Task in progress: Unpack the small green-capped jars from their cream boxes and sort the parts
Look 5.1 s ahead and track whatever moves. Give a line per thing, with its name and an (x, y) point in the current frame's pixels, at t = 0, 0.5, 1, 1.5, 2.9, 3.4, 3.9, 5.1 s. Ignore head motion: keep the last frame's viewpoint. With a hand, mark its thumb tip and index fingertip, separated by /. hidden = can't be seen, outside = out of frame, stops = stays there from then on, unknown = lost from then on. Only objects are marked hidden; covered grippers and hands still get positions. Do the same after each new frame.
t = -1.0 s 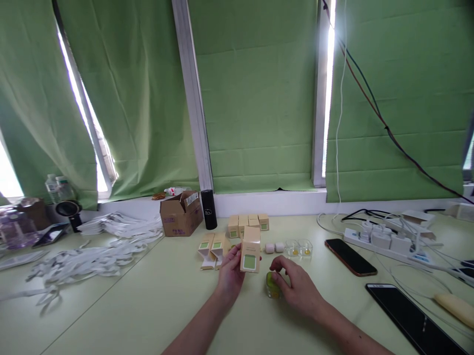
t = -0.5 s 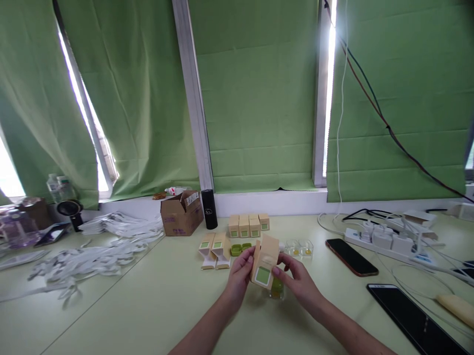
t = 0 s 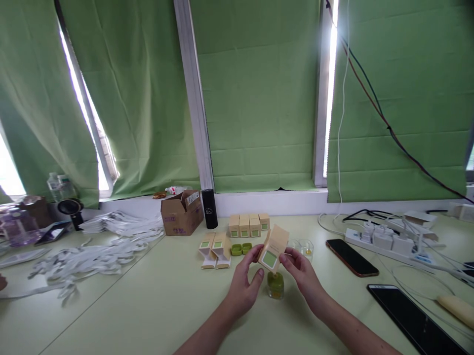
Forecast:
cream box with green label: (273, 248) (272, 250) (271, 250) (271, 253) (274, 255) (273, 260) (255, 246) (218, 276)
left hand: (263, 268)/(262, 246) (264, 267)/(262, 246) (266, 267)/(263, 247) (265, 269)/(262, 248) (262, 265)/(260, 245) (262, 259)/(261, 258) (251, 255)/(249, 253) (214, 277)/(204, 280)
right hand: (281, 254)/(277, 251) (279, 256)/(277, 251) (274, 261)/(276, 251) (274, 263)/(273, 254) (282, 254)/(274, 257) (279, 257)/(274, 260) (290, 249)/(281, 256) (288, 251)/(281, 258)

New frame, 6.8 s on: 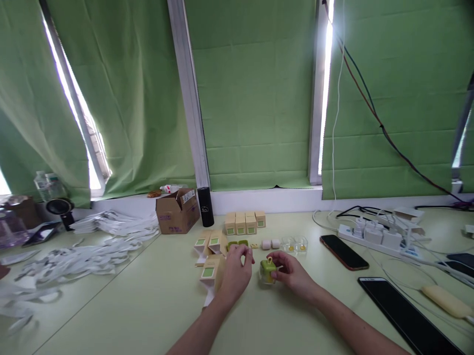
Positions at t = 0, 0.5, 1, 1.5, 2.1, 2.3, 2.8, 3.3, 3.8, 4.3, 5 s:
green jar cap: (268, 266) (269, 259) (261, 256) (262, 253) (268, 258) (268, 259) (266, 261) (264, 262) (255, 254) (244, 248) (245, 249)
clear jar body: (266, 277) (276, 261) (266, 255) (264, 263) (267, 266) hidden hidden hidden (266, 262) (267, 255) (293, 228)
small gold ring clip: hidden hidden hidden hidden hidden (267, 259) (260, 256) (253, 253) (247, 249) hidden hidden
left hand: (250, 249)/(252, 262) (262, 259)/(262, 251) (261, 255)/(266, 249) (265, 259)/(262, 245) (272, 267)/(267, 252) (265, 262)/(265, 252) (262, 262)/(267, 263) (257, 261)/(260, 261) (251, 247)/(248, 254) (242, 245)/(240, 250) (245, 246)/(241, 251)
right hand: (269, 275)/(267, 260) (280, 257)/(274, 247) (284, 251)/(278, 247) (272, 260)/(271, 248) (265, 268)/(267, 251) (269, 269)/(270, 248) (270, 271)/(268, 250) (266, 273)/(266, 251) (270, 273)/(267, 249) (273, 265)/(271, 253) (297, 230)/(297, 233)

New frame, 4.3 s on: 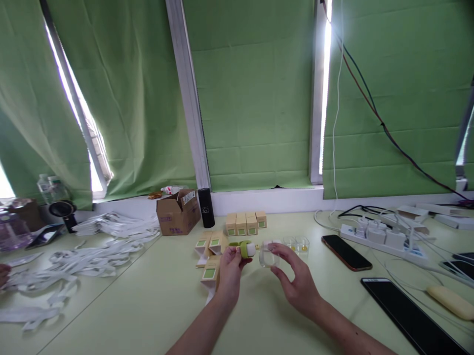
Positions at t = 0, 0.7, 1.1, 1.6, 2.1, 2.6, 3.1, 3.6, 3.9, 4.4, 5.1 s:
green jar cap: (245, 249) (246, 250) (246, 252) (246, 252) (248, 252) (248, 253) (252, 255) (254, 259) (253, 261) (269, 253) (260, 257)
clear jar body: (267, 256) (294, 229) (306, 251) (305, 250) (302, 254) (303, 253) stops
small white insert: (251, 249) (252, 250) (253, 251) (254, 251) (254, 252) (255, 252) (259, 255) (261, 260) (259, 258) (262, 258) (267, 259)
left hand: (243, 246)/(241, 251) (246, 247)/(241, 252) (245, 246)/(243, 252) (246, 246)/(243, 252) (246, 246)/(244, 252) (248, 246)/(244, 252) (253, 251)/(248, 255) (256, 256)/(252, 260) (253, 252)/(256, 262) (249, 246)/(249, 265) (263, 260)/(262, 249)
right hand: (274, 267)/(272, 254) (298, 230)/(298, 233) (318, 251)/(312, 254) (314, 250)/(310, 252) (304, 250)/(296, 249) (303, 254)/(290, 246) (291, 250)/(282, 238) (271, 265)/(257, 255) (266, 265)/(254, 254) (275, 247)/(269, 252) (268, 263)/(265, 255)

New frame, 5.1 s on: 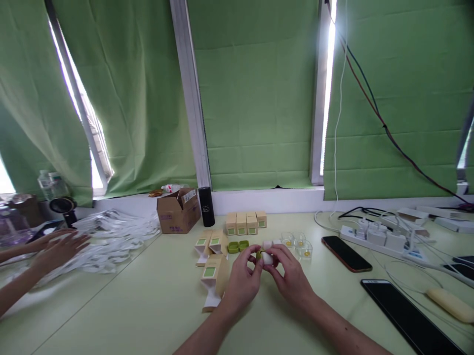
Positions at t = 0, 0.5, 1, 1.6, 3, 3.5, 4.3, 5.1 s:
small white insert: (267, 258) (268, 260) (268, 260) (266, 259) (279, 243) (279, 247) (280, 251) (279, 251)
left hand: (263, 259)/(262, 249) (265, 261)/(265, 252) (264, 263)/(265, 252) (263, 263)/(266, 252) (255, 254)/(252, 242) stops
right hand: (268, 263)/(265, 254) (270, 266)/(262, 252) (269, 266)/(261, 254) (270, 265)/(260, 251) (284, 241)/(278, 241) (275, 252)/(278, 235) (289, 256)/(277, 250) (291, 255)/(279, 253)

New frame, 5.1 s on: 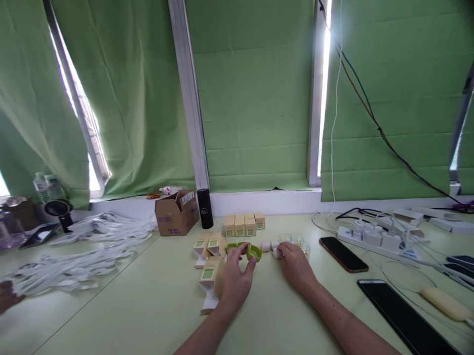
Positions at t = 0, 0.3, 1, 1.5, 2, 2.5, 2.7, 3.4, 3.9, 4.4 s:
green jar cap: (254, 252) (254, 253) (257, 251) (265, 258) (268, 261) (268, 261) (267, 261) (267, 264) (266, 260) (264, 258)
left hand: (253, 256)/(249, 244) (253, 256)/(250, 244) (256, 252)/(257, 248) (262, 257)/(271, 263) (260, 262)/(262, 255) (259, 261)/(262, 258) (257, 260)/(260, 259) (259, 262)/(260, 264) (260, 261)/(258, 247) (262, 263)/(261, 248)
right hand: (289, 257)/(277, 254) (289, 257)/(277, 251) (267, 269)/(263, 248) (269, 266)/(268, 251) (268, 269)/(266, 253) (269, 268)/(264, 252) (269, 269)/(264, 252) (268, 272)/(262, 253) (267, 268)/(260, 250) (269, 267)/(265, 247)

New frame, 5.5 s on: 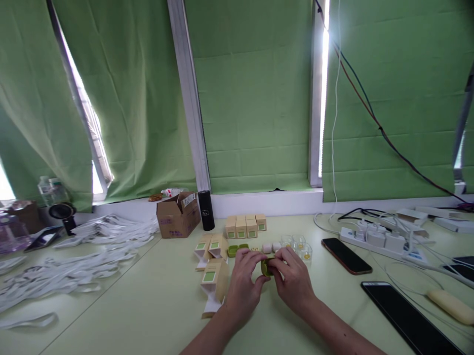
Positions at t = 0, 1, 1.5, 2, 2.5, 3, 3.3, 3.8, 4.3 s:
green jar cap: (267, 266) (266, 262) (253, 252) (244, 247) (243, 245) (244, 247) (241, 246) (245, 243) (247, 260)
small gold ring clip: hidden (269, 264) (272, 253) (261, 254) stops
left hand: (265, 276)/(268, 259) (262, 272)/(264, 256) (250, 261)/(250, 244) (244, 251)/(241, 243) (242, 244)/(241, 250) (242, 246)/(242, 255) (239, 246)/(239, 253) (243, 252)/(246, 251) (242, 265)/(247, 273)
right hand: (275, 264)/(268, 269) (276, 265)/(271, 274) (280, 257)/(275, 259) (268, 254)/(263, 258) (262, 255)/(260, 260) (267, 290)/(261, 292) (266, 290)/(259, 290) stops

